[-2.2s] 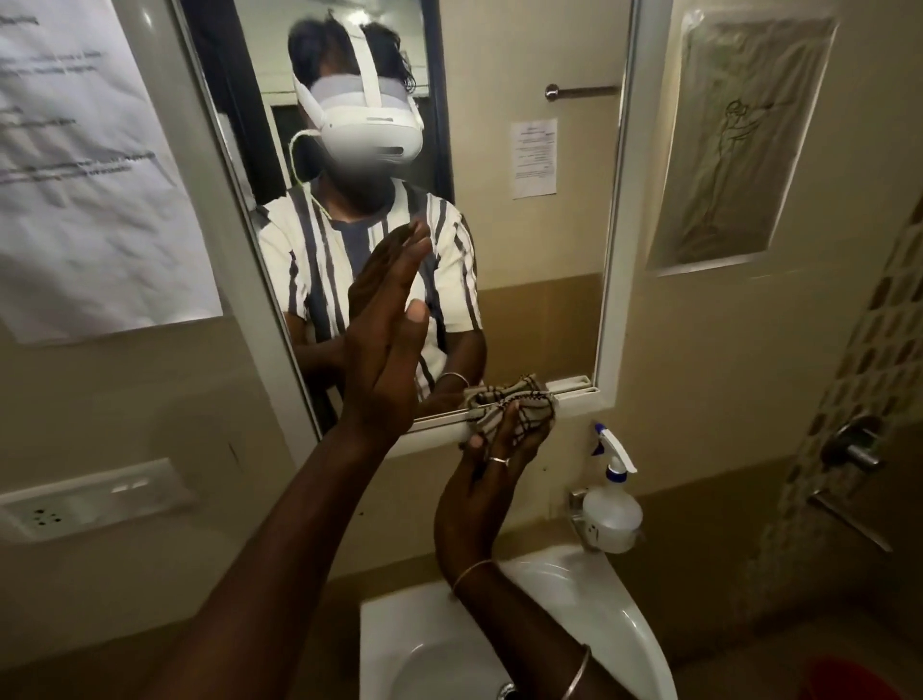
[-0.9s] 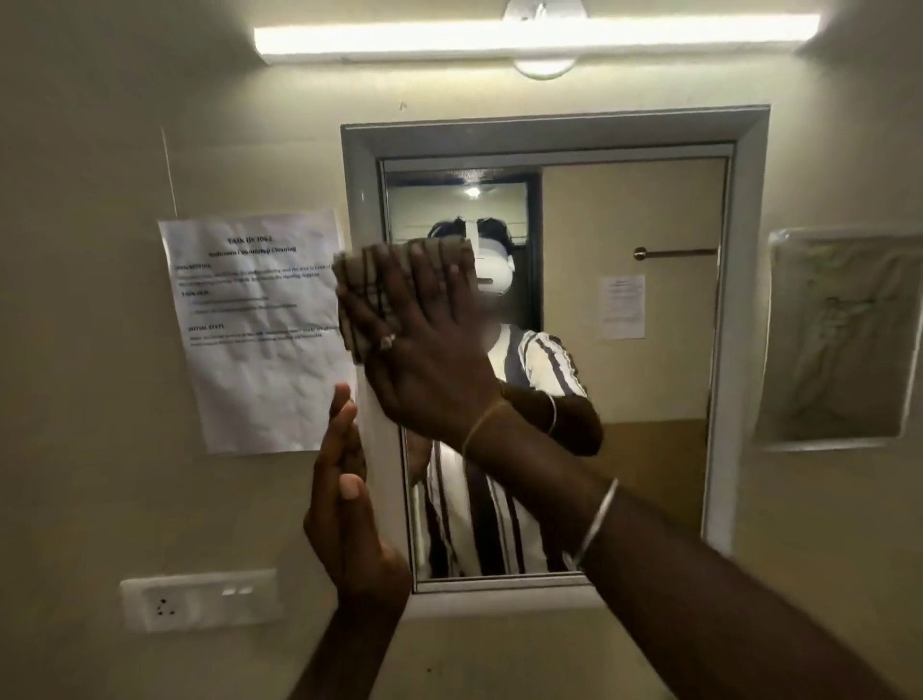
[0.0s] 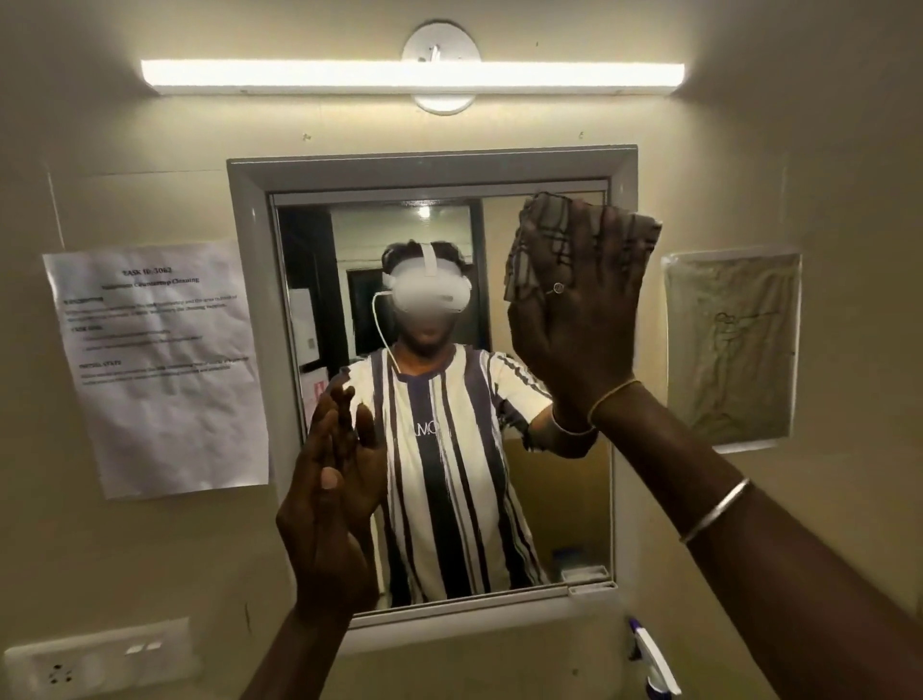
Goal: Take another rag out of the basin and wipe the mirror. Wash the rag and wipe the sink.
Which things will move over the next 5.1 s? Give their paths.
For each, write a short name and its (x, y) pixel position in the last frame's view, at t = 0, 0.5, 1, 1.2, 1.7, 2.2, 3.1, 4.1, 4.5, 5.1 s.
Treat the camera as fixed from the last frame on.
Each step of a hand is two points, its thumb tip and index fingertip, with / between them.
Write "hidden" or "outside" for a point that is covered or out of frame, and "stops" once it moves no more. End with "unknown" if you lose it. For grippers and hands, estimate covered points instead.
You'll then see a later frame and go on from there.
beige plaid rag: (580, 248) (340, 341) (577, 386) (501, 410) (449, 471) (488, 525) (514, 578) outside outside outside
left hand: (331, 469)/(329, 416) (300, 501)/(299, 448) (309, 526)/(310, 471) (306, 540)/(307, 481) (302, 564)/(302, 508) (308, 576)/(309, 521) (313, 644)/(317, 585) outside outside outside
right hand: (526, 283)/(542, 222) (301, 396)/(283, 331) (527, 416)/(541, 363) (445, 442)/(460, 385) (414, 513)/(402, 458) (434, 557)/(458, 499) (467, 608)/(485, 561) outside outside outside

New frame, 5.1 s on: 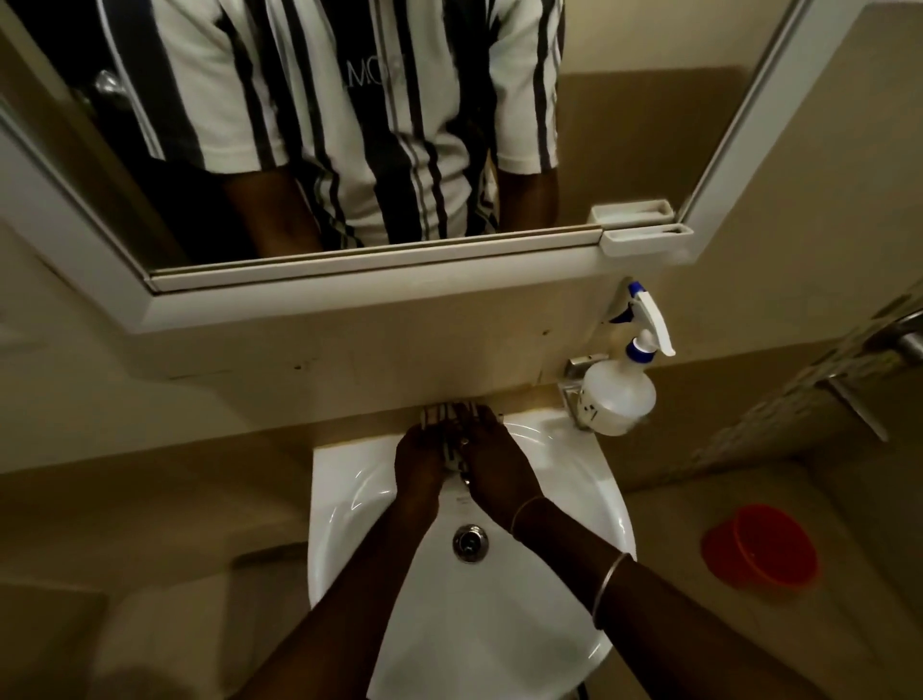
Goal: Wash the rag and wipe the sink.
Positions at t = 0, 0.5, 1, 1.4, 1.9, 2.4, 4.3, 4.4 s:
beige plaid rag: (454, 429) (471, 489) (464, 468) (476, 538) (480, 445) (488, 440) (451, 448) (448, 454)
left hand: (433, 430)/(446, 430) (444, 485)/(459, 481) (439, 466)/(453, 466) (462, 525)/(474, 522) (439, 435)/(453, 432) (430, 437)/(443, 438) (374, 511)/(393, 504) (373, 513)/(391, 506)
right hand: (471, 461)/(452, 415) (466, 559)/(455, 484) (470, 521)/(452, 453) (498, 558)/(480, 518) (476, 450)/(467, 451) (479, 434)/(459, 439) (466, 525)/(486, 504) (464, 537)/(486, 521)

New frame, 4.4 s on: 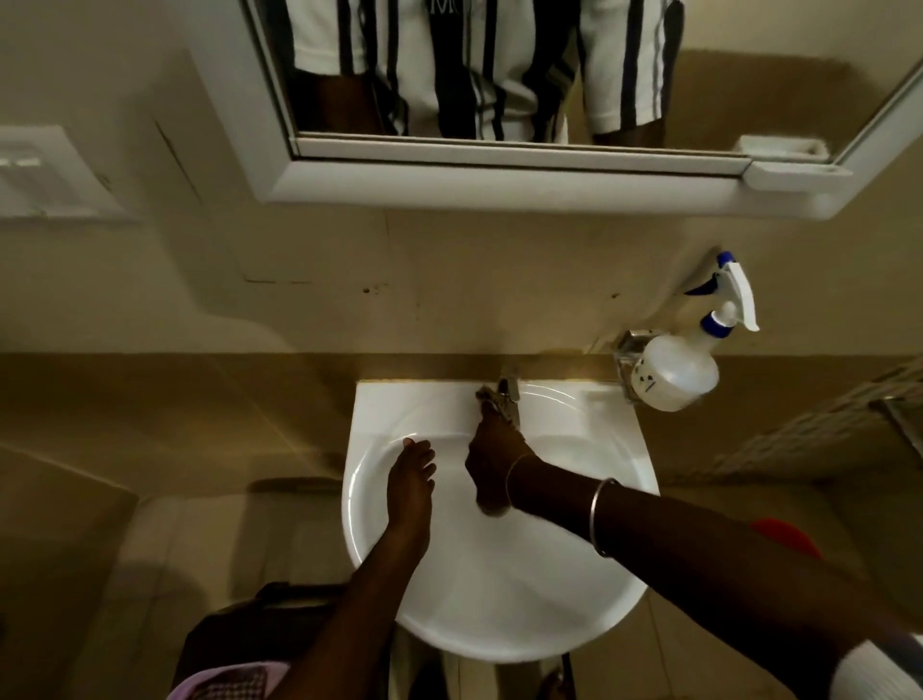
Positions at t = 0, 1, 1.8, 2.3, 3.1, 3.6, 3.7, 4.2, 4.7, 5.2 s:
beige plaid rag: (493, 404) (451, 419) (452, 407) (375, 429) (366, 560) (447, 642) (434, 635) (435, 630) (577, 635) (631, 512)
left hand: (414, 446)/(429, 446) (397, 422)/(399, 407) (342, 436)/(342, 420) (312, 462)/(336, 451) (326, 574)/(349, 569) (363, 643)/(378, 619) (362, 636)/(374, 611) (381, 612)/(390, 584) (549, 638)/(547, 607) (569, 605)/(561, 573)
right hand: (498, 485)/(523, 473) (430, 442)/(458, 393) (428, 427)/(449, 379) (339, 447)/(365, 406) (360, 605)/(351, 542) (449, 678)/(447, 607) (424, 668)/(435, 600) (437, 669)/(434, 603) (571, 658)/(562, 606) (612, 528)/(616, 498)

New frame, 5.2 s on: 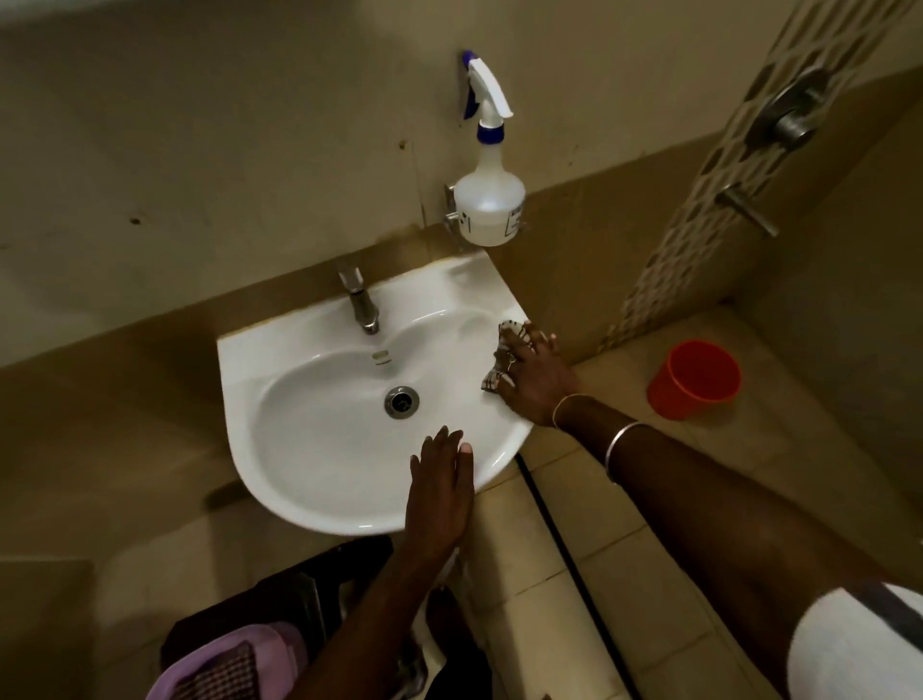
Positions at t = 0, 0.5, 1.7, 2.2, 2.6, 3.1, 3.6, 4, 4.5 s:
beige plaid rag: (512, 357) (465, 293) (407, 304) (472, 294) (375, 338) (456, 330) (369, 362) (289, 414) (362, 488)
left hand: (461, 448)/(456, 428) (358, 370)/(345, 353) (327, 375)/(312, 357) (339, 385)/(328, 365) (321, 407)/(311, 388) (312, 412)/(303, 392) (270, 415)/(262, 394) (232, 439)/(231, 420) (309, 480)/(303, 455)
right hand: (496, 376)/(499, 352) (455, 303)/(466, 270) (380, 326)/(385, 302) (459, 310)/(468, 279) (354, 363)/(375, 326) (424, 330)/(466, 331) (340, 347)/(370, 357) (263, 442)/(300, 411) (351, 515)/(354, 475)

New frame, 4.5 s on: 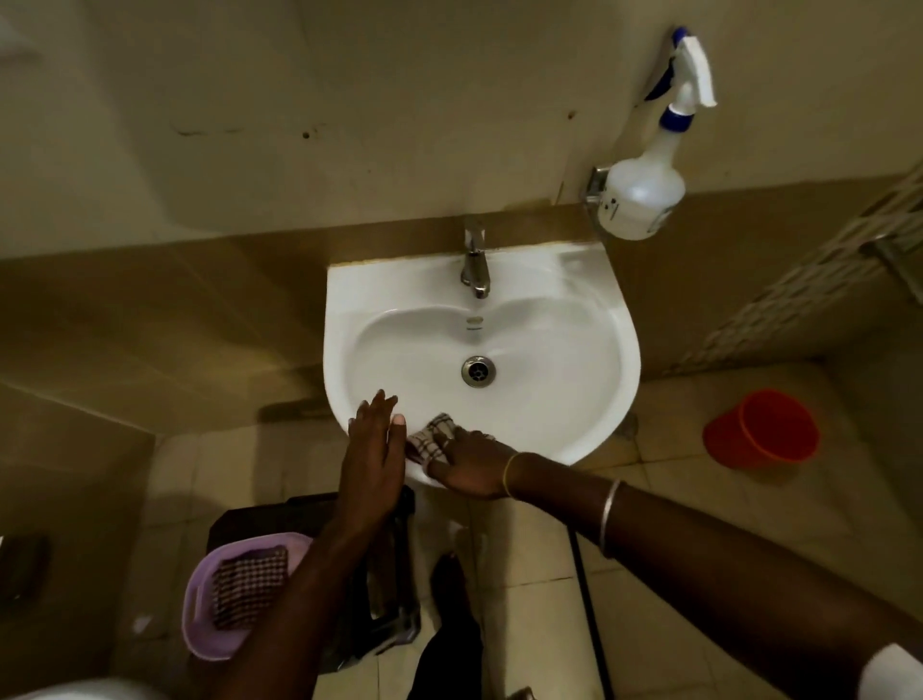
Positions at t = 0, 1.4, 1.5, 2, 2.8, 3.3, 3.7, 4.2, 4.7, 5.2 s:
beige plaid rag: (437, 442) (432, 360) (449, 364) (531, 337) (525, 332) (562, 399) (425, 442) (363, 343) (476, 321) (507, 292)
left hand: (396, 420)/(392, 395) (395, 385)/(397, 369) (395, 386)/(396, 371) (408, 391)/(410, 379) (407, 388)/(409, 377) (402, 390)/(405, 377) (357, 375)/(365, 360) (297, 348)/(316, 334) (330, 349)/(334, 331) (334, 345)/(335, 329)
right hand: (425, 463)/(429, 427) (422, 392)/(423, 360) (455, 399)/(443, 367) (547, 363)/(520, 327) (567, 342)/(528, 329) (544, 424)/(547, 397) (407, 457)/(408, 434) (327, 346)/(379, 343) (444, 281)/(488, 323) (464, 295)/(506, 274)

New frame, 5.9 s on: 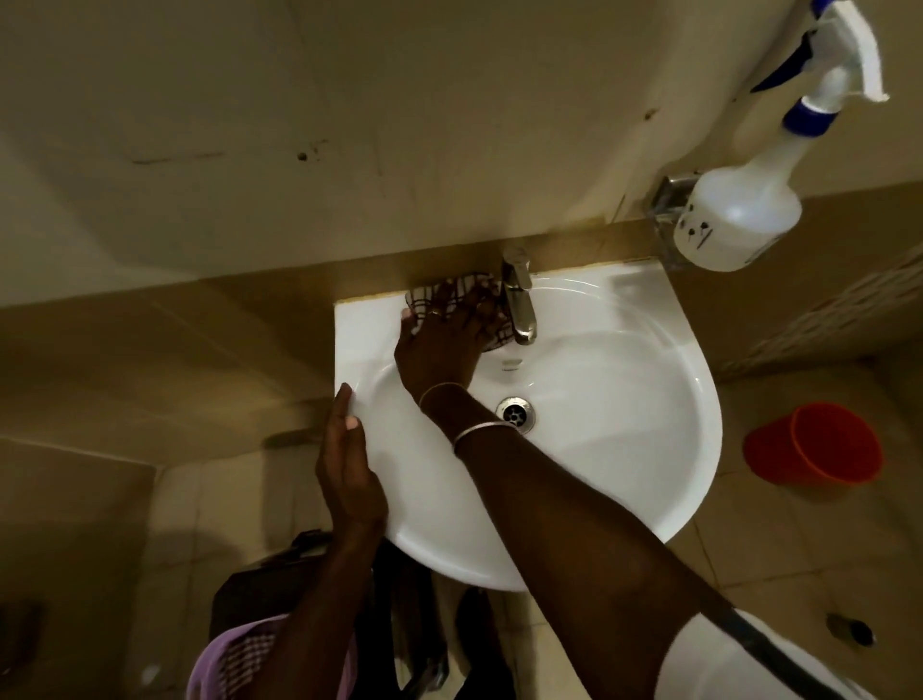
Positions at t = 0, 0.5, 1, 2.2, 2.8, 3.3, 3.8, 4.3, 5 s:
beige plaid rag: (459, 310) (359, 385) (392, 515) (691, 507) (652, 326) (547, 301) (559, 333) (552, 448) (587, 569)
left hand: (348, 421)/(347, 389) (294, 434)/(294, 410) (383, 548)/(364, 502) (637, 531)/(638, 530) (549, 473)/(555, 436) (478, 466)/(483, 427) (475, 485)/(479, 441) (521, 451)/(523, 445) (561, 559)/(505, 516)
right hand: (409, 315)/(450, 288) (316, 439)/(316, 413) (387, 591)/(367, 508) (644, 509)/(702, 469) (642, 339)/(677, 294) (532, 320)/(539, 290) (602, 295)/(553, 303) (588, 389)/(528, 432) (597, 604)/(572, 540)

